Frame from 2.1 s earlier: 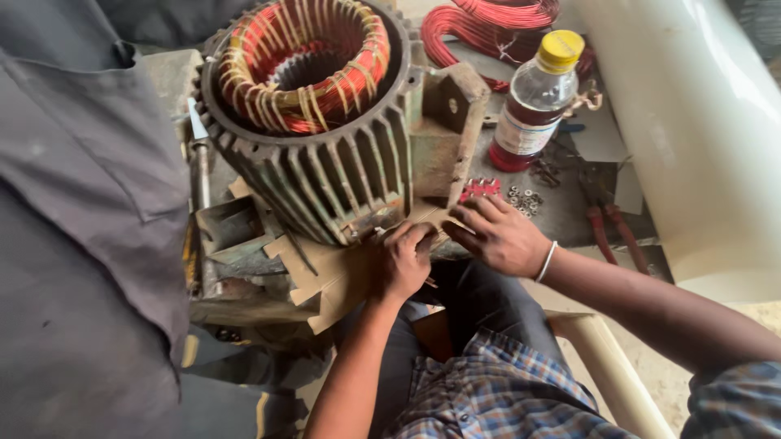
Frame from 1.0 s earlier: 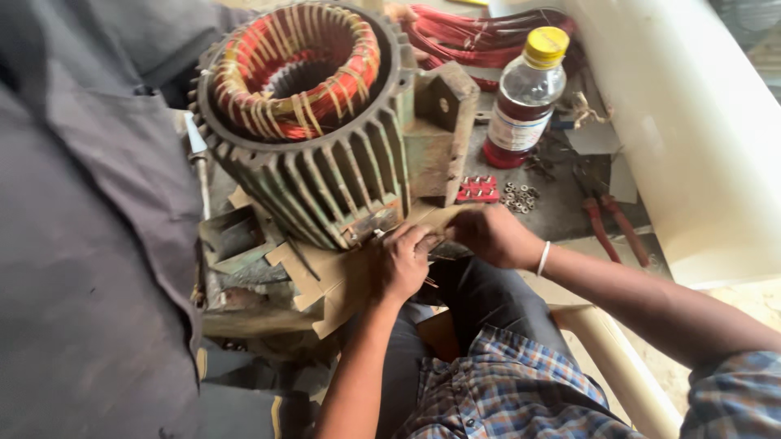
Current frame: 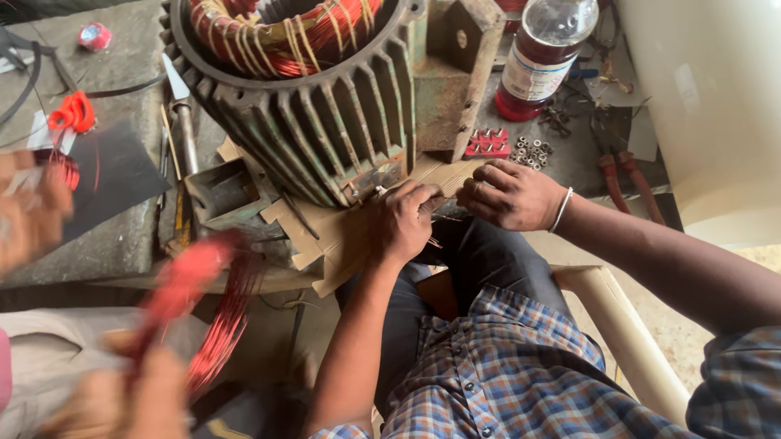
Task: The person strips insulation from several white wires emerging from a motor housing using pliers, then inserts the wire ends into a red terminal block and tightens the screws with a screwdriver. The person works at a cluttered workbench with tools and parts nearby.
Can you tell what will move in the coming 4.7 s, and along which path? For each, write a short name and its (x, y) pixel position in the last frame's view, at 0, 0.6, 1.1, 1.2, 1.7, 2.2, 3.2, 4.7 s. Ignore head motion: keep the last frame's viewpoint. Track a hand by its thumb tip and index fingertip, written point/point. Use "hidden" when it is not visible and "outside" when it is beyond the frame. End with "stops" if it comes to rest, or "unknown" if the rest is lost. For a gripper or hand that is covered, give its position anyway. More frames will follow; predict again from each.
bunch of white motor lead wires: (409, 199) (415, 198) (416, 206) (412, 206) (411, 198) (409, 202) (403, 202) (392, 201)
left hand: (425, 200)/(436, 188) (432, 200)/(439, 192) (411, 197)/(412, 176) (409, 200)/(404, 183) (411, 193)/(409, 184) (417, 213)/(420, 206) (423, 214)/(421, 209) (413, 218)/(412, 211)
right hand: (477, 207)/(462, 196) (459, 193)/(469, 212) (495, 182)/(491, 190) (497, 202)/(502, 200) (442, 213)/(443, 200) (443, 215)/(443, 206) (441, 237)/(444, 198) (433, 219)/(439, 215)

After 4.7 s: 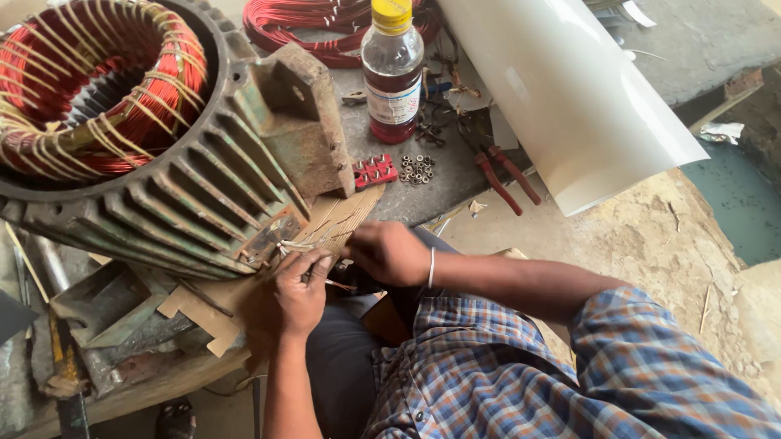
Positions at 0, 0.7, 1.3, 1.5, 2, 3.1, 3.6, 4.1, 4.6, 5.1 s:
left hand: (328, 257)/(326, 251) (326, 257)/(326, 252) (320, 284)/(323, 269) (318, 277)/(326, 264) (323, 256)/(321, 255) (326, 248)/(325, 248) (327, 252)/(326, 248) (317, 262)/(320, 255) (315, 261)/(318, 255) (311, 264)/(314, 253)
right hand: (347, 253)/(352, 247) (353, 254)/(351, 243) (367, 265)/(365, 261) (352, 272)/(351, 266) (347, 237)/(338, 224) (365, 255)/(349, 241) (353, 265)/(341, 250) (336, 267)/(335, 258) (333, 269)/(335, 256) (346, 289)/(320, 268)

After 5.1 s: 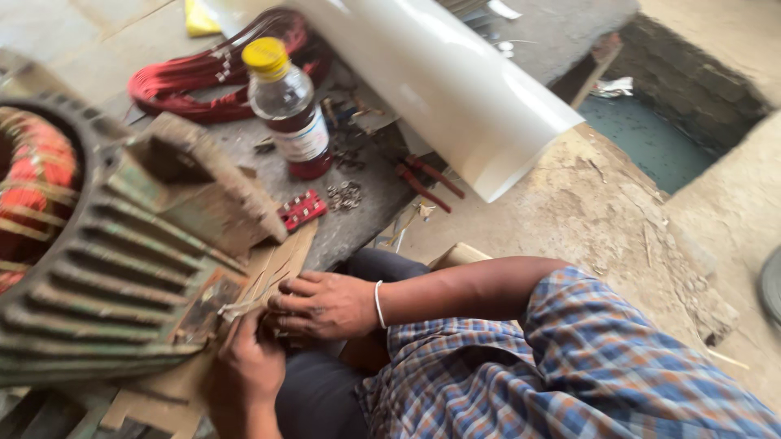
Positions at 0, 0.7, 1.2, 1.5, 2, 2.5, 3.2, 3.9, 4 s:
bunch of white motor lead wires: (242, 307) (244, 308) (241, 309) (245, 307) (252, 300) (256, 298) (249, 312) stops
left hand: (265, 318)/(265, 306) (267, 311)/(265, 307) (268, 310)/(268, 307) (277, 304)/(275, 302) (274, 302)/(273, 303) (274, 301)/(273, 302) (278, 336)/(279, 319) (287, 323)/(293, 319) (285, 323)/(292, 318)
right hand: (306, 332)/(272, 319) (314, 316)/(285, 297) (301, 312)/(294, 296) (323, 308)/(290, 298) (322, 299)/(297, 285) (316, 286)/(324, 282) (332, 304)/(326, 293) (321, 326)/(317, 315) (322, 324)/(320, 316)

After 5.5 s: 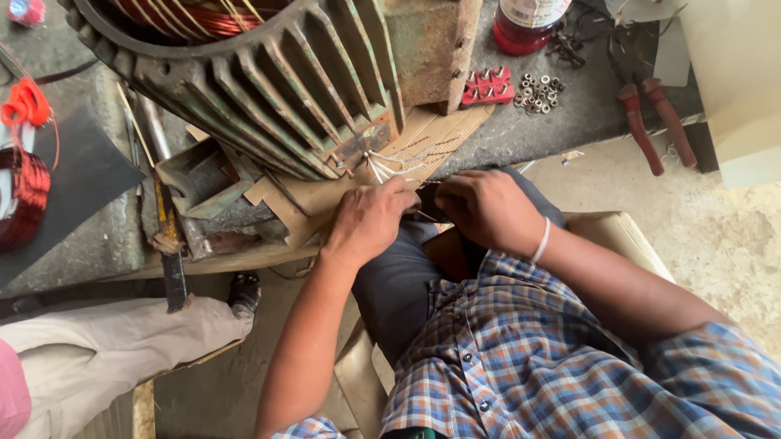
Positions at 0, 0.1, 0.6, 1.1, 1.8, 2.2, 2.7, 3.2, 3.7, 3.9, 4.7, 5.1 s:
left hand: (406, 195)/(413, 199) (398, 198)/(413, 197) (419, 191)/(414, 191) (411, 194)/(416, 193) (414, 191)/(413, 185) (419, 190)/(417, 185) (418, 191)/(416, 189) (415, 186)/(416, 183) (417, 186)/(416, 187) (412, 190)/(416, 187) (411, 193)/(412, 187) (406, 194)/(405, 191)
right hand: (445, 209)/(445, 200) (443, 209)/(439, 197) (458, 205)/(446, 187) (443, 204)/(443, 198) (434, 201)/(434, 187) (453, 208)/(437, 184) (441, 207)/(434, 185) (444, 209)/(428, 188) (446, 206)/(441, 184) (442, 211)/(432, 194) (442, 208)/(433, 190) (454, 213)/(439, 189)

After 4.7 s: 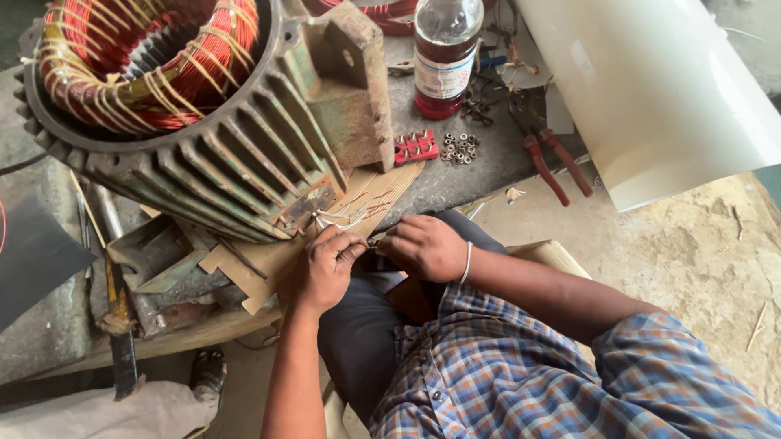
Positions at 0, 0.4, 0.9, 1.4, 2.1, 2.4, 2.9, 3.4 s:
left hand: (363, 246)/(363, 241) (358, 248)/(358, 245) (348, 245)/(347, 242) (360, 237)/(360, 229) (303, 323)/(309, 323) (362, 323)/(365, 322) (367, 334)/(365, 332) (375, 314)/(364, 309)
right hand: (392, 257)/(382, 241) (403, 260)/(386, 239) (374, 245)/(370, 231) (434, 224)/(436, 214) (447, 198)/(455, 176) unknown

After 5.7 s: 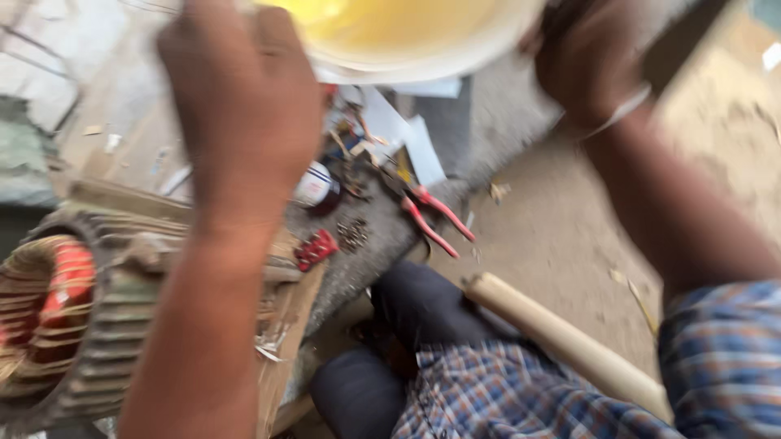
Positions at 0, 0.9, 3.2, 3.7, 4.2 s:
roll of white insulation sheet: (397, 30) (456, 4) (369, 201) stops
red-handled pliers: (417, 202) (417, 202) (410, 199) (453, 213) (371, 317)
left hand: outside/(259, 33) outside unknown
right hand: (537, 3)/outside (307, 7)/(311, 6) (434, 228)/(415, 183) (466, 259)/(458, 244) (400, 319)/(372, 293)

